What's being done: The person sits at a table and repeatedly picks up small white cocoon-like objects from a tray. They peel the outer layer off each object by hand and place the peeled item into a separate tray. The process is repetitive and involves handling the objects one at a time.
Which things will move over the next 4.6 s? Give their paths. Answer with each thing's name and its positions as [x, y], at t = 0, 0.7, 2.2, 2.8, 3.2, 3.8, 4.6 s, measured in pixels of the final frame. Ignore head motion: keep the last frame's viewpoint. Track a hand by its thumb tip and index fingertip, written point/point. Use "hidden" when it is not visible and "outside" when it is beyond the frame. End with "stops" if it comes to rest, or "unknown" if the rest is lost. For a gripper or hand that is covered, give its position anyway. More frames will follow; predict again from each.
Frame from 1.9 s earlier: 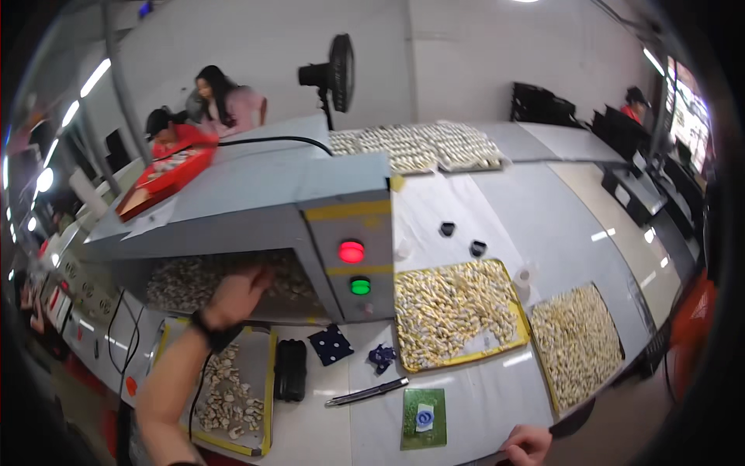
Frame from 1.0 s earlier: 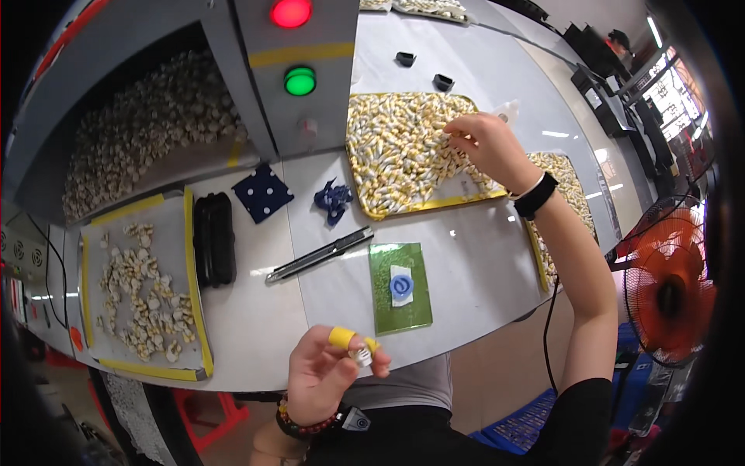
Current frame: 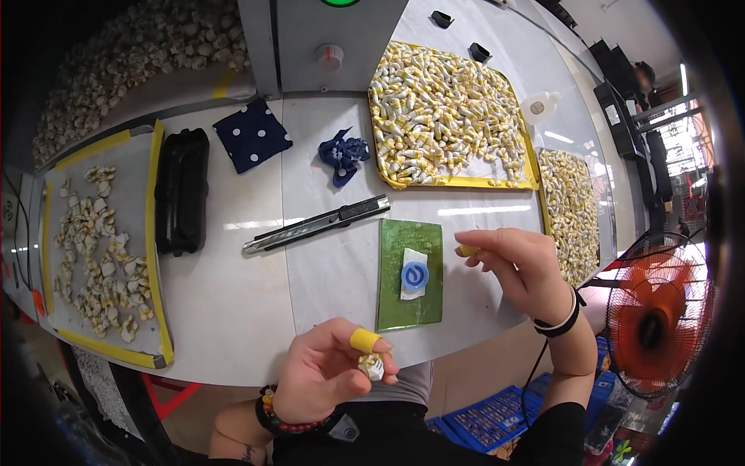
white and yellow figurine body: [371, 367] [372, 373] [396, 375] [402, 385] [376, 377] [180, 367] [363, 357]
small white and yellow limb piece: [440, 273] [419, 273] [404, 361] [382, 367] [370, 370] [153, 360] [362, 347]
left hand: [354, 385]/[380, 343] [362, 395]/[375, 353] [378, 359]/[397, 367] [391, 371]/[402, 378] [362, 376]/[380, 362] [150, 385]/[178, 343] [339, 363]/[372, 335]
right hand: [479, 256]/[473, 248] [443, 286]/[436, 269] [435, 349]/[418, 355] [423, 379]/[425, 363] [525, 315]/[533, 296] [571, 220]/[570, 212] [455, 293]/[451, 280]

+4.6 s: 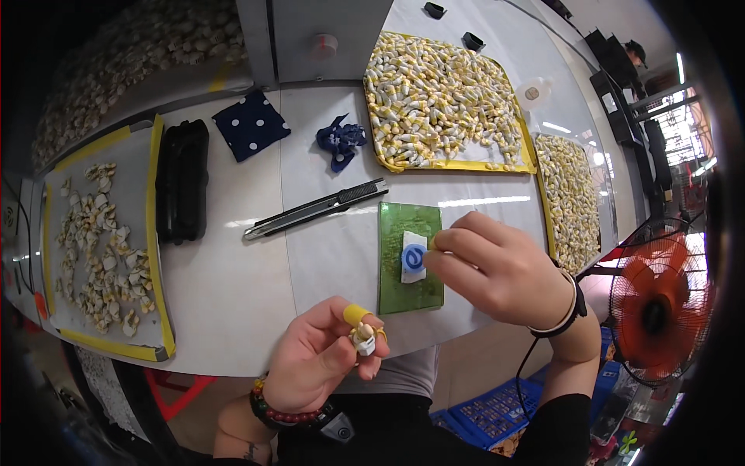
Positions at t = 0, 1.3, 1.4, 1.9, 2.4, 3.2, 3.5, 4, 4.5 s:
white and yellow figurine body: [364, 341] [405, 401] [409, 403] [405, 403] [400, 383] [417, 388] [419, 394] [426, 392] [433, 393]
small white and yellow limb piece: [363, 331] [424, 407] [425, 409] [424, 413] [383, 388] [411, 385] [416, 392] [432, 380] [444, 379]
small white and yellow limb piece: [423, 256] [411, 388] [413, 391] [416, 391] [402, 399] [422, 400] [427, 406] [442, 396] [450, 396]
left hand: [340, 347]/[372, 320] [411, 408]/[394, 397] [411, 409]/[392, 400] [417, 413]/[402, 387] [410, 400]/[403, 360] [416, 395]/[412, 378] [418, 406]/[414, 390] [421, 411]/[420, 376] [420, 416]/[413, 384]
right hand: [455, 276]/[450, 262] [413, 382]/[432, 379] [413, 385]/[436, 382] [425, 385]/[434, 383] [431, 388]/[432, 371] [436, 395]/[444, 380] [436, 398]/[438, 383] [440, 406]/[446, 382] [443, 399]/[443, 378]

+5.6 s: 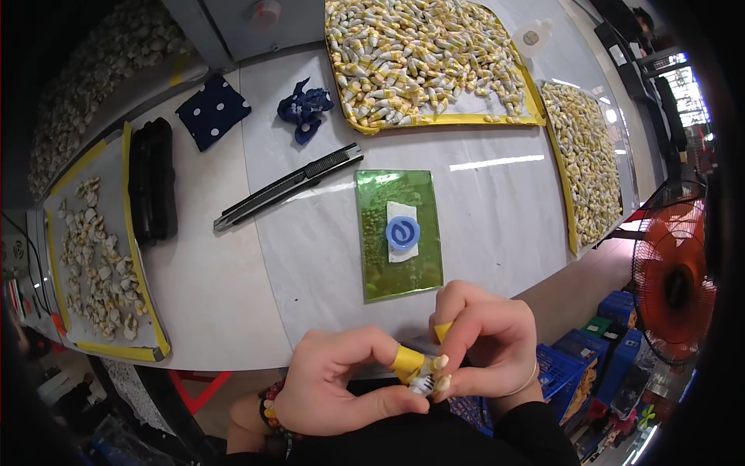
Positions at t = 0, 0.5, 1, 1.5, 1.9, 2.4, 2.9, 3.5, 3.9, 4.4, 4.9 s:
white plastic glue bottle: [532, 37] [532, 37] [532, 37] [532, 37] [532, 37] [532, 37] [532, 37] [532, 37] [532, 37] [522, 39] [523, 219]
left hand: [421, 402]/[414, 368] [412, 409]/[403, 371] [414, 408]/[403, 374] [388, 406]/[380, 370] [96, 315]/[77, 293] [85, 90]/[77, 77] [131, 40]/[135, 35] [135, 29]/[139, 18] [129, 53]/[129, 40] [67, 117]/[70, 108] [240, 457]/[253, 433]
right hand: [435, 395]/[437, 368] [437, 398]/[442, 374] [442, 398]/[441, 374] [448, 376]/[454, 344] [512, 285]/[510, 271] [496, 283]/[496, 274] [482, 277]/[488, 271] [485, 273]/[491, 269] [514, 297]/[514, 285] [521, 26]/[529, 30] [517, 249]/[517, 202]

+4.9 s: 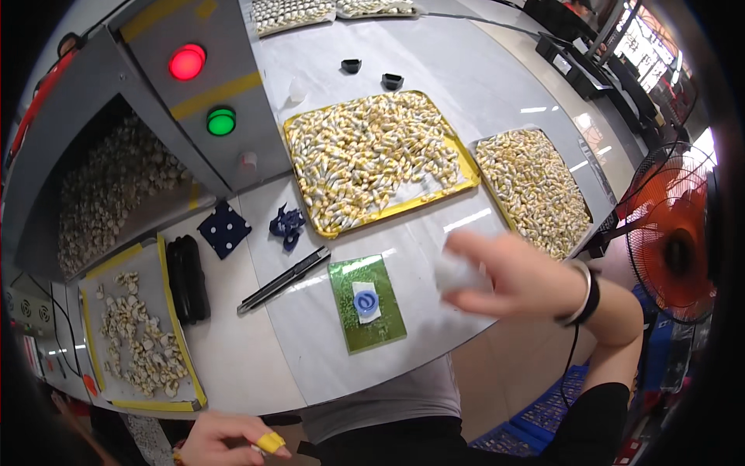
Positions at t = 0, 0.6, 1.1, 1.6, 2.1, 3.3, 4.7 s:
white plastic glue bottle: [459, 271] [450, 310] [448, 308] [454, 307] [465, 224] [474, 102] [474, 102]
white and yellow figurine body: [261, 450] [294, 384] [286, 396] [296, 390] [309, 379] [325, 384] [327, 392]
small white and yellow limb piece: hidden hidden hidden hidden hidden [428, 152] [383, 304]
left hand: [261, 461]/[274, 449] [296, 400]/[293, 350] [267, 412]/[290, 380] [282, 411]/[303, 378] [300, 394]/[312, 363] [324, 401]/[328, 366] [310, 400]/[336, 377]
right hand: [459, 294]/[456, 260] [456, 330]/[462, 302] [449, 325]/[474, 302] [458, 327]/[464, 301] [467, 239]/[461, 220] [436, 154]/[434, 146] [415, 304]/[395, 297]

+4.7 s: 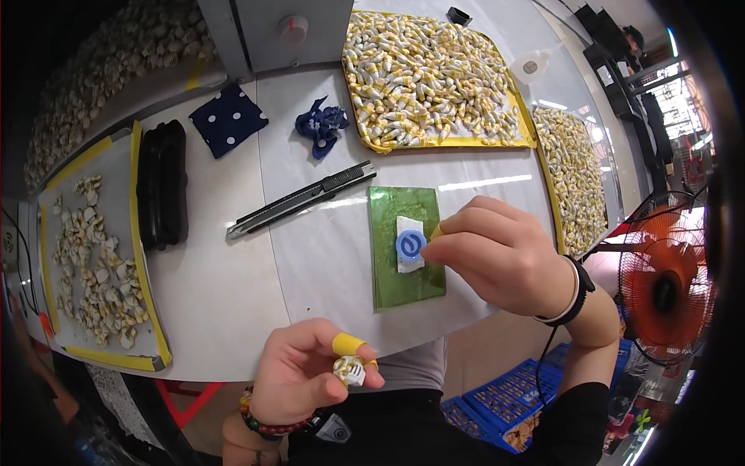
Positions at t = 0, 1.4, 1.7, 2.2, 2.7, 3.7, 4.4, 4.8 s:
white and yellow figurine body: [349, 370] [389, 378] [390, 378] [404, 386] [415, 391] [364, 372] [346, 351] [340, 353]
small white and yellow limb piece: [420, 254] [392, 365] [392, 367] hidden hidden [356, 365] [339, 346] [332, 352]
small white and yellow limb piece: hidden hidden hidden hidden hidden hidden [558, 177] [413, 244]
left hand: [333, 388]/[354, 347] [354, 368]/[404, 380] [357, 364]/[403, 380] [378, 370]/[417, 383] [394, 379]/[426, 391] [353, 392]/[378, 346] [327, 362]/[352, 333] [317, 371]/[355, 330]
right hand: [458, 260]/[441, 247] [416, 346]/[407, 357] [417, 350]/[408, 358] [425, 361]/[421, 356] [436, 374]/[436, 355] [625, 174]/[631, 156] [570, 190]/[563, 179] [453, 255]/[448, 241]

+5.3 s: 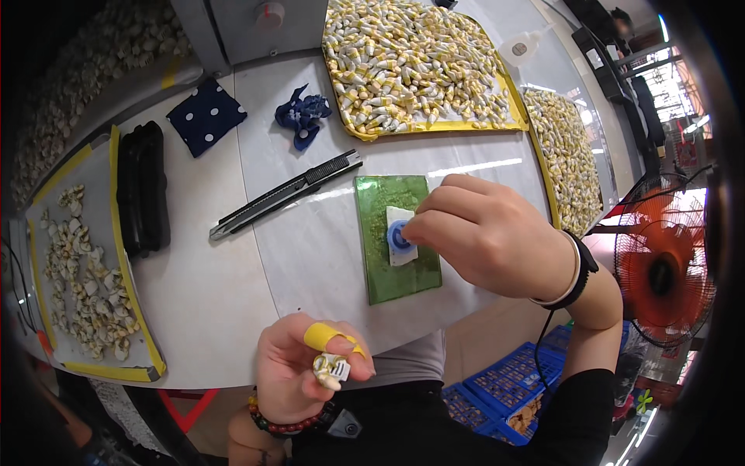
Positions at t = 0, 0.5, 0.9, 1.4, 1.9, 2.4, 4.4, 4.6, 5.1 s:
white and yellow figurine body: [332, 368] [381, 402] [399, 401] [405, 403] [394, 396] [399, 398] hidden hidden hidden
white and yellow figurine body: hidden hidden hidden hidden hidden hidden [302, 383] [339, 387] [355, 374]
small white and yellow limb piece: [328, 381] [405, 415] [421, 410] [426, 410] [398, 417] [389, 397] hidden hidden hidden
small white and yellow limb piece: [403, 238] [415, 391] [412, 390] [414, 391] [411, 401] [407, 411] hidden hidden hidden
small white and yellow limb piece: hidden hidden hidden hidden hidden hidden [466, 84] [447, 182] [407, 241]
left hand: [309, 399]/[340, 342] [399, 412]/[379, 381] [413, 406]/[397, 376] [415, 402]/[400, 383] [408, 400]/[391, 359] [396, 409]/[400, 380] [292, 391]/[316, 363] [313, 391]/[345, 364] [360, 390]/[370, 337]
right hand: [441, 247]/[435, 234] [426, 380]/[439, 380] [422, 381]/[439, 381] [419, 384]/[438, 383] [428, 394]/[436, 384] [426, 407]/[416, 392] [481, 96]/[474, 86] [471, 177]/[465, 168] [445, 251]/[428, 236]

